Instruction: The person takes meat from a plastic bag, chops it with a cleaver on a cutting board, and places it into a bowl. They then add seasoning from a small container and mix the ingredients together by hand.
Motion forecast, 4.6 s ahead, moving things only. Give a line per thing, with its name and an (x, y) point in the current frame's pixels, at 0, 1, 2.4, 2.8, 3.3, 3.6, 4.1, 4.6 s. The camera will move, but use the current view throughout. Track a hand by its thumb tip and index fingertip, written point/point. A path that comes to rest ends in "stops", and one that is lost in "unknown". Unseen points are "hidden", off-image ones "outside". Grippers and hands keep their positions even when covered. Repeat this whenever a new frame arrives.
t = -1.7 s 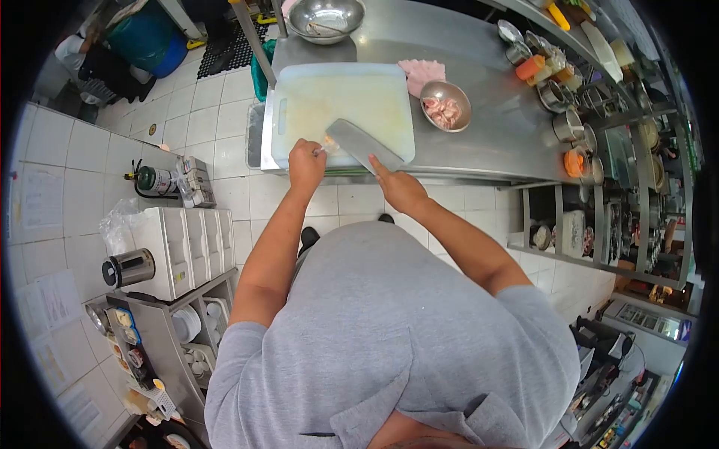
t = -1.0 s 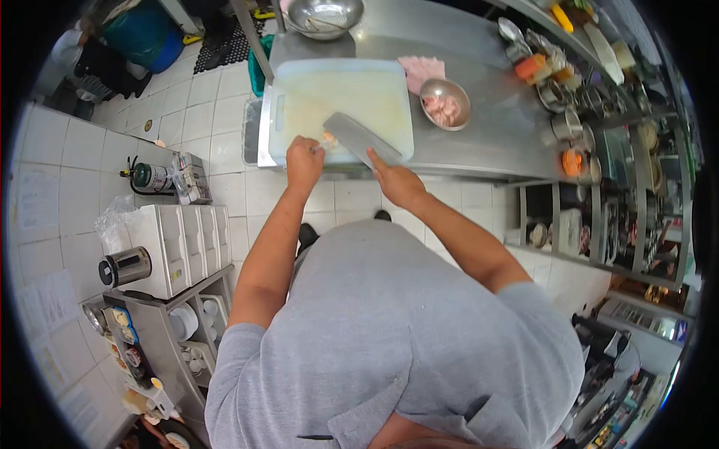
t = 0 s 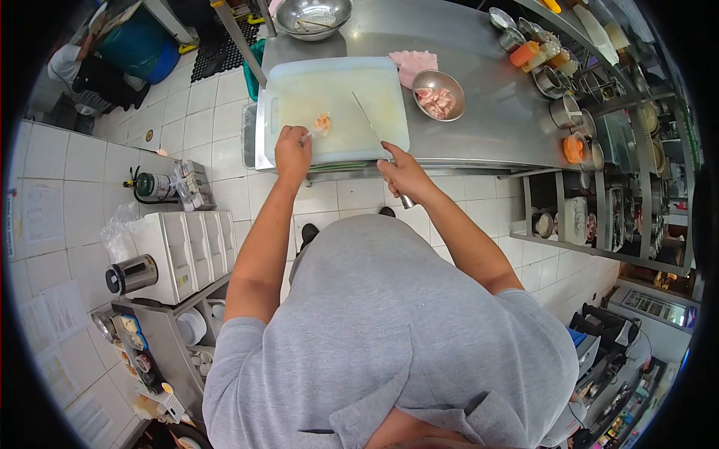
steel cleaver: (372, 126) (311, 125) (366, 97) stops
small clear plastic bag: (321, 125) (318, 124) (313, 131) (309, 138) (318, 144) (340, 143) (435, 97) (443, 89)
left hand: (309, 140)/(307, 134) (311, 142)/(311, 138) (297, 137)/(301, 134) (320, 147)/(315, 120) (321, 154)/(318, 124) (342, 147)/(343, 123) (424, 97)/(423, 99) (440, 81)/(439, 83)
right hand: (380, 162)/(379, 149) (341, 144)/(347, 143) (320, 125)/(322, 126) (318, 138)/(320, 137) (335, 143)/(340, 141) (359, 143)/(361, 135) (450, 98)/(449, 94) (453, 89)/(453, 87)

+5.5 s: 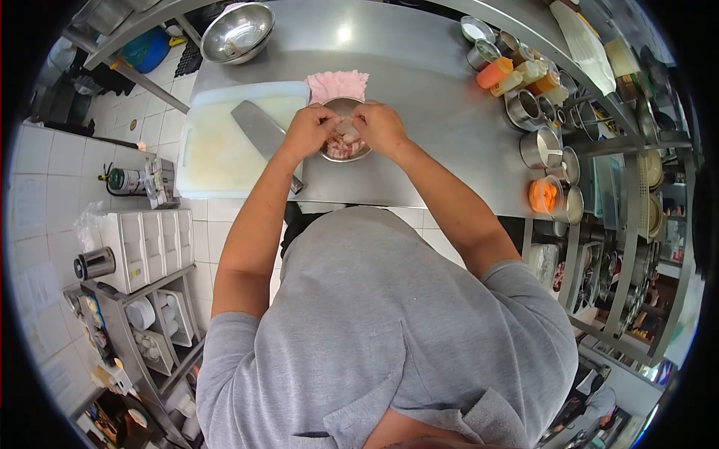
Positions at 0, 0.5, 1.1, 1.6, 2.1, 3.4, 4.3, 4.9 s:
left hand: (337, 122)/(336, 118) (336, 125)/(332, 121) (335, 121)/(333, 119) (335, 119)/(334, 115) (332, 119)/(331, 117) (332, 120)/(330, 118) (140, 137)/(142, 136) (226, 128)/(227, 129)
right hand: (354, 121)/(355, 121) (352, 120)/(352, 117) (349, 117)/(349, 117) (349, 115)/(348, 114) (354, 115)/(354, 117) (346, 113)/(345, 111) (360, 132)/(361, 128) (324, 137)/(325, 137)

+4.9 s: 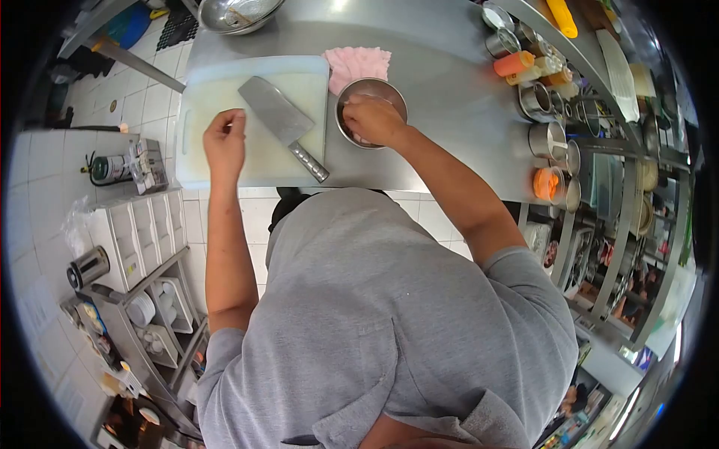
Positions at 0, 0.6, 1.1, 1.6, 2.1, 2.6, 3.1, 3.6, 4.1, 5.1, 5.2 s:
small steel bowl of meat: (372, 112) (366, 113) (375, 113) (382, 116) stops
left hand: (242, 113)/(241, 113) (351, 131)/(344, 129) (360, 130)/(354, 131) (366, 135)/(362, 132) (363, 135)/(356, 135) (363, 136)/(358, 134) (364, 136)/(359, 134) (368, 138)/(363, 135) stops
right hand: (353, 123)/(353, 122) (376, 120)/(377, 111) (375, 121)/(365, 103) (366, 122)/(361, 110) (370, 127)/(365, 115) (373, 128)/(369, 113) (372, 135)/(367, 118) (372, 131)/(368, 110) (374, 121)/(368, 104) (381, 132)/(371, 116) (384, 134)/(378, 116)

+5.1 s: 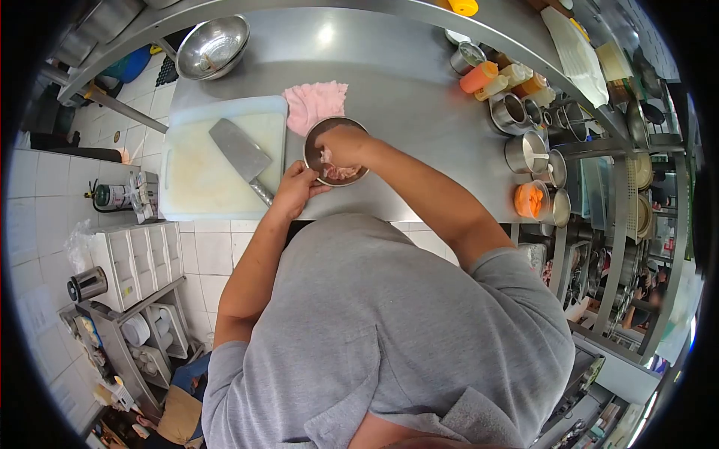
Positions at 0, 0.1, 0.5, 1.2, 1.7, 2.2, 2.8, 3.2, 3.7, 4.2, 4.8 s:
small steel bowl of meat: (337, 150) (336, 151) (339, 153) (339, 153) (329, 162) (335, 214) (371, 306) (378, 296) (358, 287) (314, 182) (188, 238)
left hand: (316, 171)/(315, 171) (316, 171)/(317, 170) (319, 171)/(321, 169) (319, 173)/(322, 168) (308, 176)/(310, 171) (245, 208)/(236, 224) (188, 310)/(157, 246) (231, 321)/(237, 293) (198, 308)/(163, 229) (271, 193)/(271, 203) (175, 253)/(183, 255)
right hand: (331, 164)/(323, 149) (334, 165)/(328, 148) (324, 159)/(327, 146) (328, 167)/(328, 150) (333, 150)/(327, 138) (443, 134)/(437, 131) (442, 146)/(433, 140) (446, 148)/(436, 141) (446, 146)/(436, 139) (298, 190)/(294, 181) (180, 254)/(176, 243)

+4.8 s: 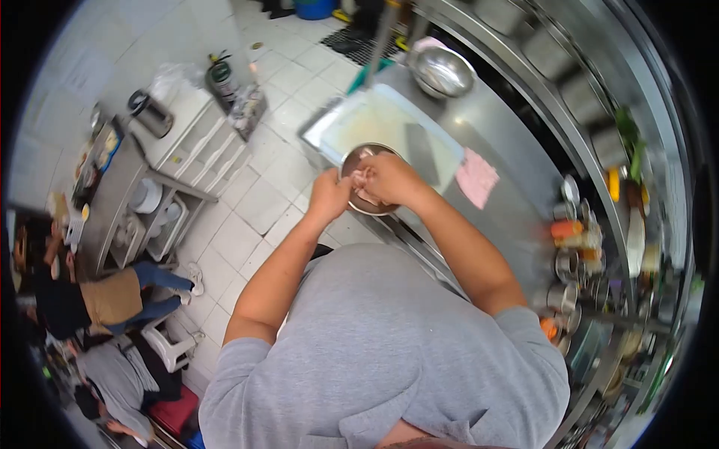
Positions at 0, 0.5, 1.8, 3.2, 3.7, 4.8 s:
small steel bowl of meat: (373, 178) (249, 170) (106, 169) (351, 213) (400, 158) (403, 135)
left hand: (349, 177)/(348, 186) (230, 183)/(235, 189) (104, 187)/(110, 190) (327, 196)/(334, 197) (378, 145)/(379, 147) (502, 5)/outside
right hand: (364, 182)/(365, 172) (238, 179)/(237, 172) (134, 131)/(138, 128) (339, 203)/(351, 196) (395, 161)/(402, 148) (488, 110)/(493, 106)

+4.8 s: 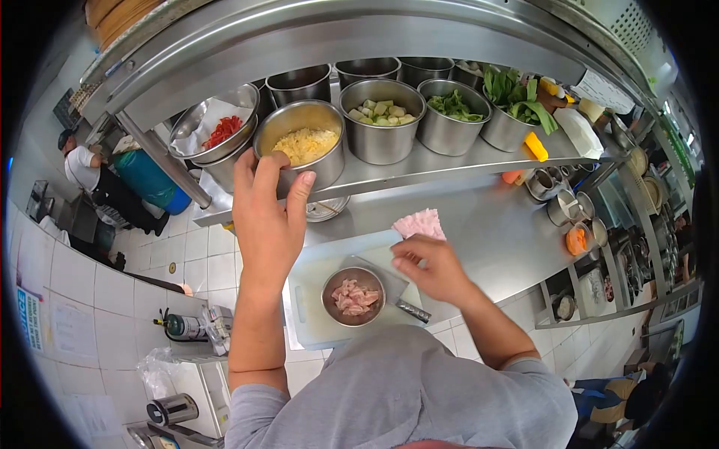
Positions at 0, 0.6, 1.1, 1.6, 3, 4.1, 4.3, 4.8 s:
steel container of yellow seasoning: (300, 144) (294, 264) (302, 276) (319, 276) (276, 280) (285, 288) stops
left hand: (307, 176)/(285, 160) (303, 302)/(293, 294) (311, 304)/(304, 295) (323, 302)/(315, 294) (288, 304)/(275, 300) (296, 309)/(284, 306) stops
right hand: (396, 264)/(395, 252) (313, 281)/(302, 269) (307, 293)/(305, 286) (321, 273)/(317, 264) (350, 287)/(347, 285) (352, 283)/(348, 280) (351, 286)/(347, 284) (347, 296)/(342, 293)

